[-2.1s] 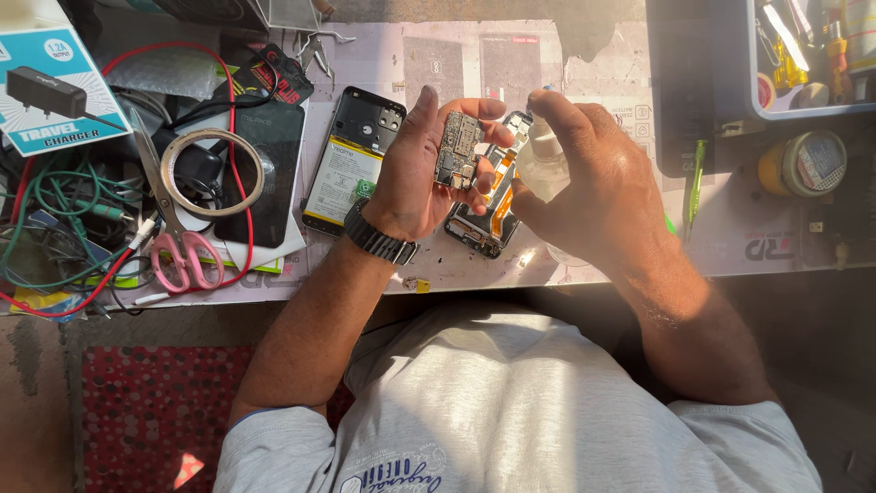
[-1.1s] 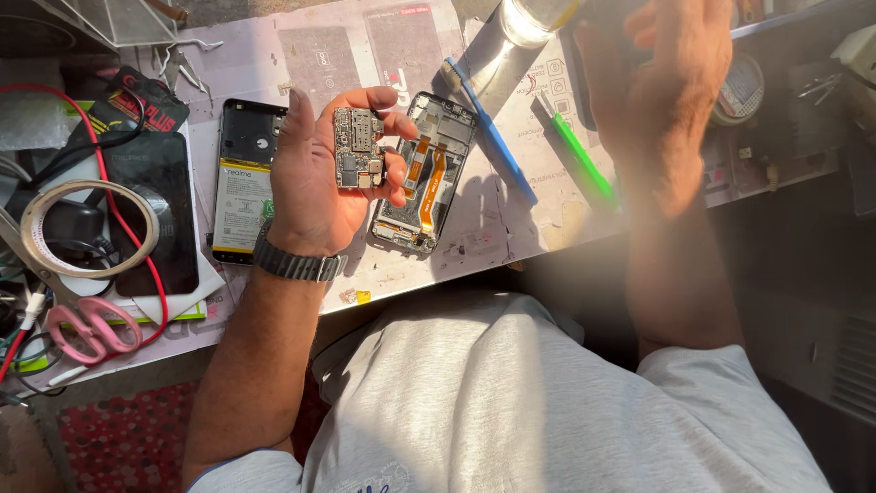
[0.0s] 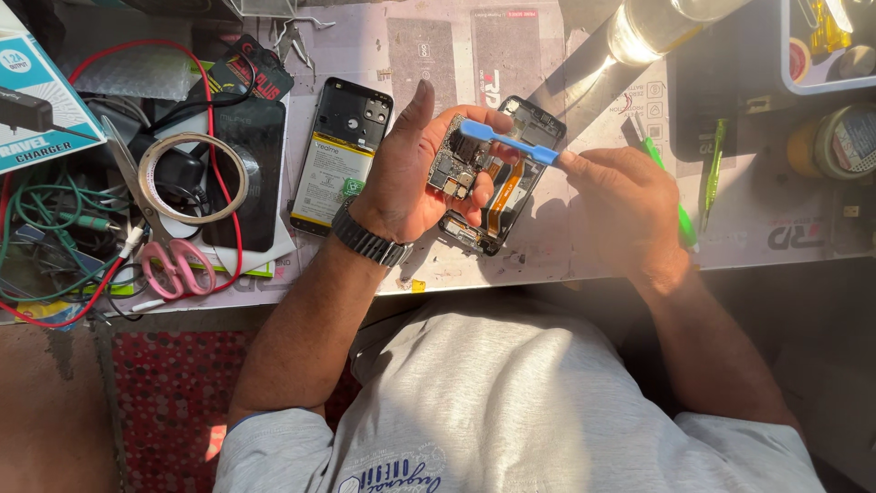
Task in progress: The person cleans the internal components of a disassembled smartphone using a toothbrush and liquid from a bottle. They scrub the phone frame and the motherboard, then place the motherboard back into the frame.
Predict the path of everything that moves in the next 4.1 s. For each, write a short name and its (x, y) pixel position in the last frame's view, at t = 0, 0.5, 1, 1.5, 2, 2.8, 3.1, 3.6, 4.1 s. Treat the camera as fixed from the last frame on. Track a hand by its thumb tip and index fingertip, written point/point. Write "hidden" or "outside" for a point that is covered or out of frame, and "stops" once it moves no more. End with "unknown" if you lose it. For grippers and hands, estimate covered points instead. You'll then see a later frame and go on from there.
blue toothbrush: (534, 151) (520, 160) (539, 147) (523, 172) (506, 185) (501, 189) (522, 156) (525, 153) (524, 147)
left hand: (414, 84)/(504, 126) (415, 85)/(506, 132) (414, 86)/(506, 129) (411, 83)/(504, 128) (413, 80)/(504, 129) (401, 80)/(495, 125) (403, 81)/(499, 129) (390, 79)/(504, 128) (387, 74)/(502, 126)
right hand: (565, 189)/(559, 162) (558, 182)/(552, 156) (563, 192)/(565, 170) (555, 201)/(556, 178) (550, 203)/(539, 188) (547, 206)/(537, 189) (552, 185)/(543, 168) (558, 184)/(548, 154) (564, 179)/(554, 143)

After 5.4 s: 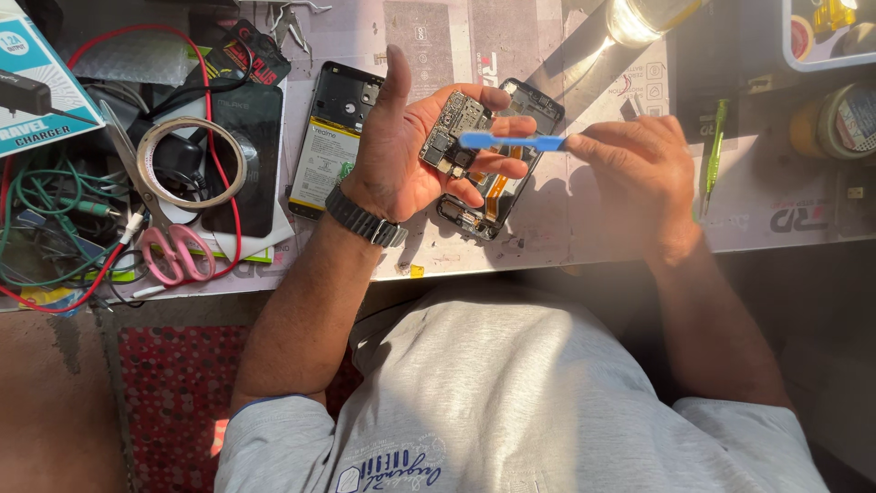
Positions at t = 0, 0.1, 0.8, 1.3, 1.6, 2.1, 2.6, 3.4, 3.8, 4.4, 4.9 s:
blue toothbrush: (539, 142) (547, 140) (559, 139) (545, 145) (545, 147) (548, 145) (544, 143) (560, 118) (530, 152) (516, 142) (535, 128)
left hand: (380, 46)/(505, 96) (380, 46)/(503, 97) (388, 53)/(500, 97) (388, 52)/(496, 95) (385, 50)/(499, 94) (385, 55)/(504, 98) (386, 53)/(503, 98) (394, 54)/(510, 101) (395, 59)/(506, 96) (394, 57)/(514, 102) (383, 53)/(507, 93)
right hand: (583, 167)/(566, 140) (587, 159)/(576, 131) (610, 147)/(593, 141) (604, 142)/(583, 140) (601, 149)/(584, 142) (593, 142)/(581, 134) (590, 145)/(582, 137) (596, 128)/(588, 120) (578, 152)/(563, 148) (583, 133)/(555, 129) (574, 126)/(568, 116)

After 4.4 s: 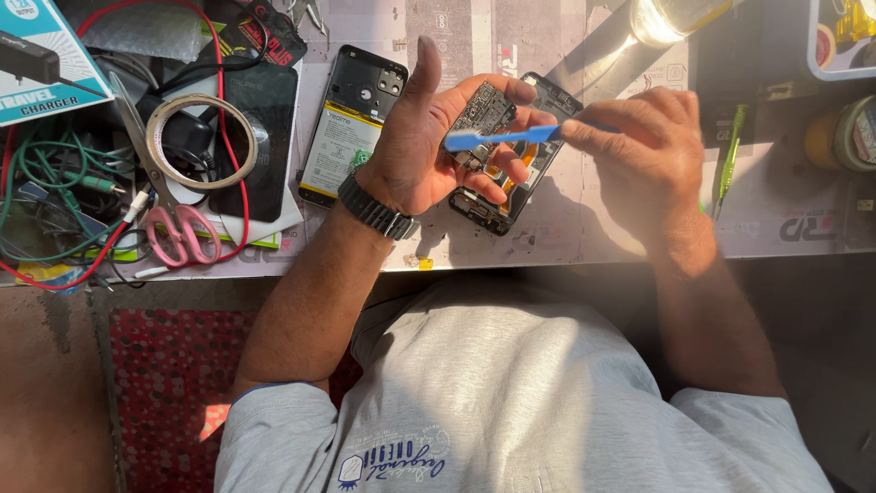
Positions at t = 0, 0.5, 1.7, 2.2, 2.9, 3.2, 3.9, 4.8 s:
blue toothbrush: (530, 134) (549, 121) (563, 87) (568, 97) (576, 112) (557, 106) (541, 121) (541, 134)
right hand: (597, 128)/(570, 122) (589, 120)/(585, 110) (597, 107)/(585, 95) (608, 117)/(593, 97) (607, 141)/(598, 112) (590, 130)/(580, 112) (590, 144)/(574, 121) (591, 149)/(573, 132)

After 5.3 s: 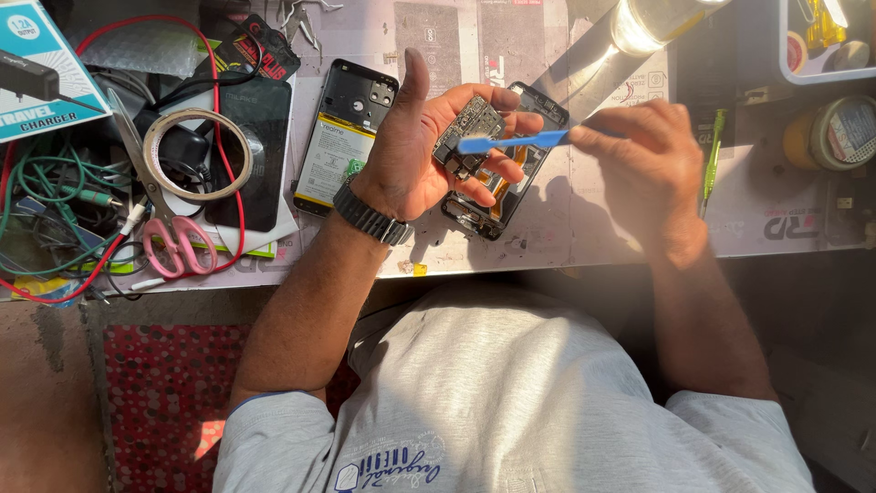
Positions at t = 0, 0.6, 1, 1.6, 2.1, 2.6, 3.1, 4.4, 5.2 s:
blue toothbrush: (539, 140) (539, 130) (536, 134) (515, 140) (514, 144) (512, 143) (522, 141) (531, 131) (516, 131)
left hand: (404, 52)/(519, 99) (399, 51)/(519, 95) (399, 48)/(518, 93) (386, 52)/(517, 93) (382, 48)/(511, 91) (390, 45)/(507, 92) (395, 40)/(508, 92) (397, 40)/(503, 82) (399, 39)/(503, 81)
right hand: (588, 145)/(575, 136) (593, 131)/(578, 121) (586, 137)/(573, 130) (564, 138)/(544, 129) (563, 142)/(550, 132) (558, 143)/(543, 139) (575, 138)/(553, 133) (577, 137)/(563, 121) (571, 147)/(556, 128)

